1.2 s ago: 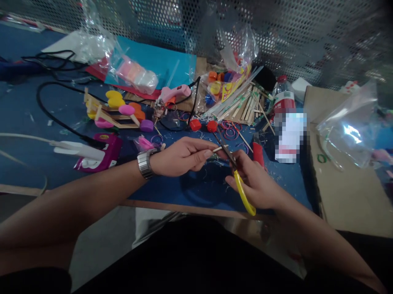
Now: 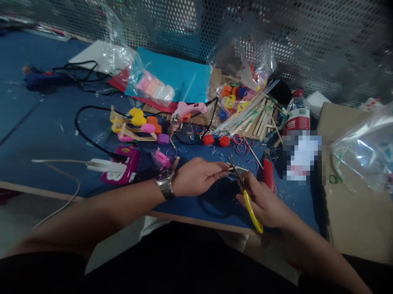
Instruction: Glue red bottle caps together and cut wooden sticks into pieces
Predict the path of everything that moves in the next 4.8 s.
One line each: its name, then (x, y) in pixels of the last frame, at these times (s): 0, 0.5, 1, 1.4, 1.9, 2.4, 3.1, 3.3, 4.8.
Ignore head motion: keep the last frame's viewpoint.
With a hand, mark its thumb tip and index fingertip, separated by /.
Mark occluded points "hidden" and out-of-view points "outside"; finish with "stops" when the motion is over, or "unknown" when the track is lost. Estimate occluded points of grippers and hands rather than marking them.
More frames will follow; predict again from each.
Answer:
yellow and red handled scissors: (244, 190) (243, 180) (243, 181) (242, 184) (246, 188) (247, 189) (246, 186) (247, 190) (247, 173)
thin wooden stick: (226, 170) (225, 159) (227, 164) (229, 170) (231, 171) (230, 168) (229, 165) (229, 168) hidden
left hand: (227, 174)/(226, 179) (226, 165)/(226, 166) (230, 169)/(223, 172) (229, 175)/(233, 175) (232, 178)/(237, 178) (228, 174)/(236, 172) (227, 172)/(222, 173) (228, 174)/(223, 175) unknown
right hand: (233, 196)/(238, 188) (227, 185)/(232, 176) (227, 188)/(234, 179) (225, 193)/(236, 174) (235, 193)/(235, 181) (228, 198)/(236, 185) (231, 196)/(234, 186) (232, 199)/(237, 192) (242, 180)/(245, 171)

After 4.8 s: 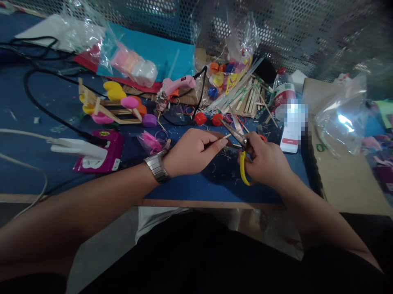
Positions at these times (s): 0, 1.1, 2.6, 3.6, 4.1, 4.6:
yellow and red handled scissors: (243, 147) (246, 155) (249, 140) (252, 142) (246, 156) (245, 155)
thin wooden stick: hidden (225, 140) (218, 129) (223, 138) stops
right hand: (240, 155)/(241, 146) (239, 162)/(240, 154) (236, 148)/(245, 139) (242, 159)/(231, 142) (234, 176)/(226, 151) (230, 170)/(226, 149)

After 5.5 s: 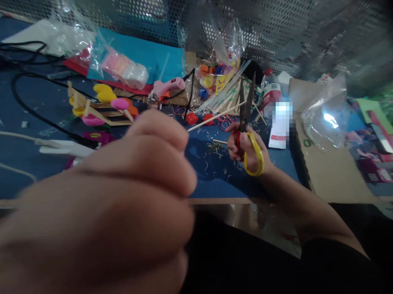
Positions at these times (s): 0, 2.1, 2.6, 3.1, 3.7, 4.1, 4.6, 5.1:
yellow and red handled scissors: (247, 127) (243, 130) (241, 131) (248, 140) (226, 150) stops
thin wooden stick: (216, 117) (214, 120) (213, 120) (210, 128) (207, 137) (207, 136) (207, 137) (208, 139)
right hand: (240, 131)/(230, 133) (233, 135)/(226, 133) (234, 136)/(225, 133) (233, 138)/(221, 135) (213, 162)/(215, 143) (214, 162)/(216, 142) (214, 164)/(215, 144) (214, 167)/(213, 145)

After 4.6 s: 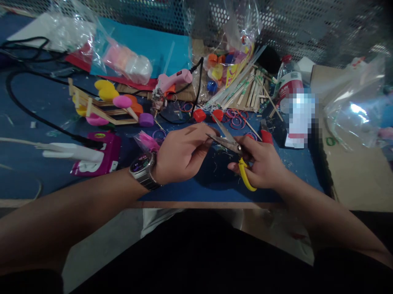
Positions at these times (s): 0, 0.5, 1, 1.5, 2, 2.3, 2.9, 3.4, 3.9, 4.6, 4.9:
right hand: (224, 167)/(224, 144) (224, 170)/(223, 145) (224, 170)/(224, 146) (224, 170)/(225, 147) (224, 170)/(224, 146) (224, 169)/(226, 146) (224, 165)/(225, 140) (230, 153)/(232, 142) (225, 165)/(227, 143) stops

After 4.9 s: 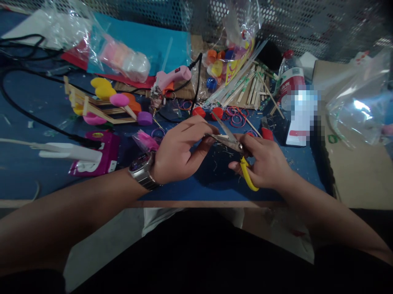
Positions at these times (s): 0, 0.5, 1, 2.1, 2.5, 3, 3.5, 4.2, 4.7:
right hand: (225, 166)/(226, 141) (225, 164)/(227, 140) (226, 158)/(229, 135) (225, 164)/(230, 140) (225, 163)/(228, 138) (226, 163)/(227, 139) (226, 164)/(229, 139) (225, 164)/(228, 141) (225, 160)/(226, 138)

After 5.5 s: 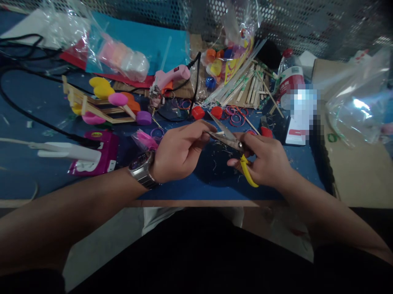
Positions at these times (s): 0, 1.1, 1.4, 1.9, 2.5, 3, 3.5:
yellow and red handled scissors: (240, 148) (250, 131) (258, 113) (258, 109) (256, 100) (256, 98) (248, 106)
thin wooden stick: (216, 134) (215, 132) (214, 133) (201, 153) (214, 161) (226, 155) (228, 172)
left hand: (208, 137)/(212, 144) (209, 136)/(229, 119) (209, 137)/(227, 125) (206, 129)/(210, 123) (216, 142)/(211, 136) (222, 156)/(210, 156) (219, 171)/(214, 173)
right hand: (224, 162)/(228, 140) (232, 139)/(239, 127) (245, 122)/(254, 107) (251, 119)/(258, 106) (257, 115)/(258, 101) (259, 115)/(258, 101) (253, 116)/(253, 110)

